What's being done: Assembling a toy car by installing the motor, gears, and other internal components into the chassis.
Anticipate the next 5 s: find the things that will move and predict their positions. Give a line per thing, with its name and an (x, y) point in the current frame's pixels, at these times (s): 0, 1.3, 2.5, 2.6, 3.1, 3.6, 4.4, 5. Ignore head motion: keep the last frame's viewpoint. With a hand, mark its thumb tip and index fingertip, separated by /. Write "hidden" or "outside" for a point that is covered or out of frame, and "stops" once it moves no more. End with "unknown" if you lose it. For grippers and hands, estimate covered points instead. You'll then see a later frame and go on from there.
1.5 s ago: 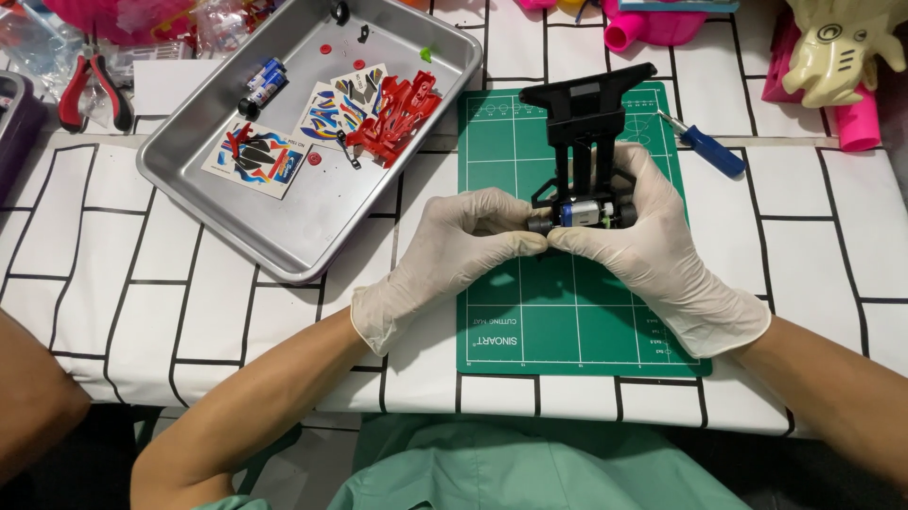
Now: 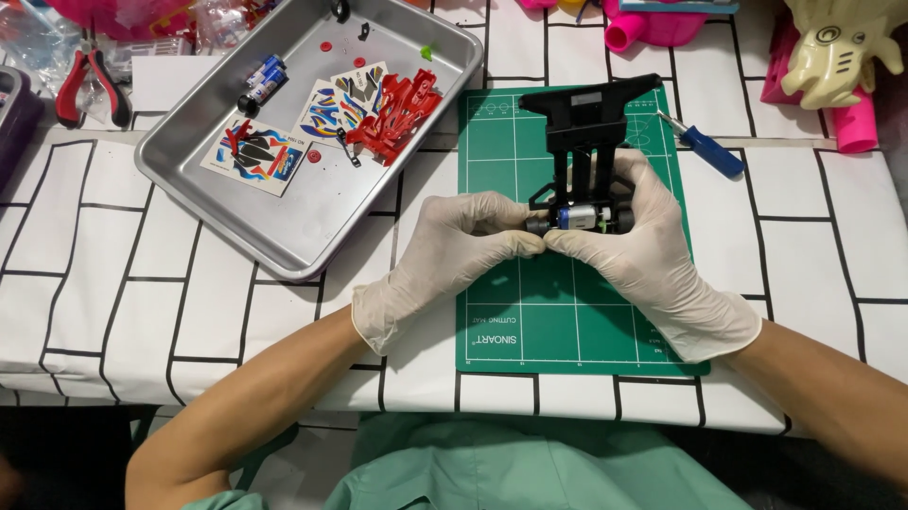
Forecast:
right hand: (546, 238)/(583, 166) (543, 229)/(584, 161) (544, 238)/(588, 180) (544, 238)/(589, 181) (545, 234)/(584, 169) (561, 226)/(594, 156) (554, 237)/(586, 178) (560, 228)/(591, 163)

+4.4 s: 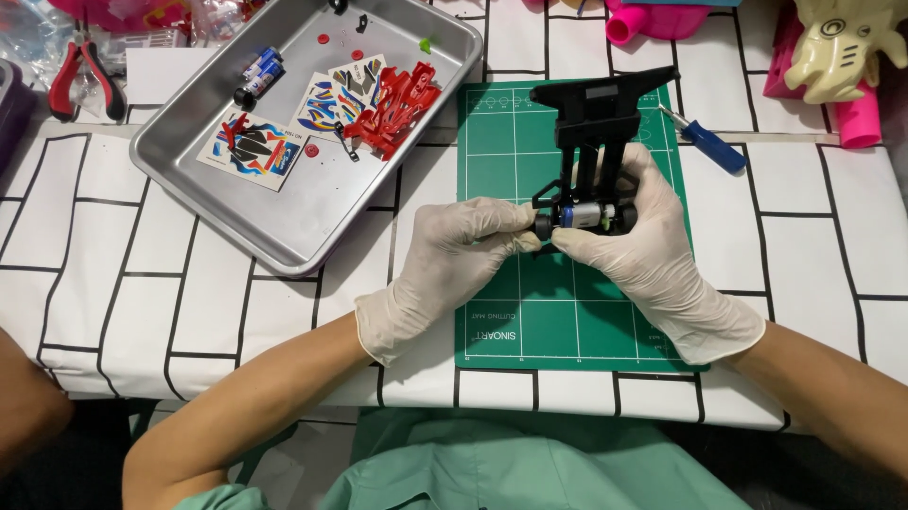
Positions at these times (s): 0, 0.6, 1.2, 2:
black toy car chassis with motor and wheels: (592, 157) (595, 144) (574, 143) (566, 149)
left hand: (539, 245)/(530, 223) (544, 234)/(539, 208) (534, 216)/(532, 194) (540, 221)/(534, 180)
right hand: (553, 232)/(586, 173) (560, 224)/(591, 158) (597, 175)/(573, 136) (576, 174)/(554, 161)

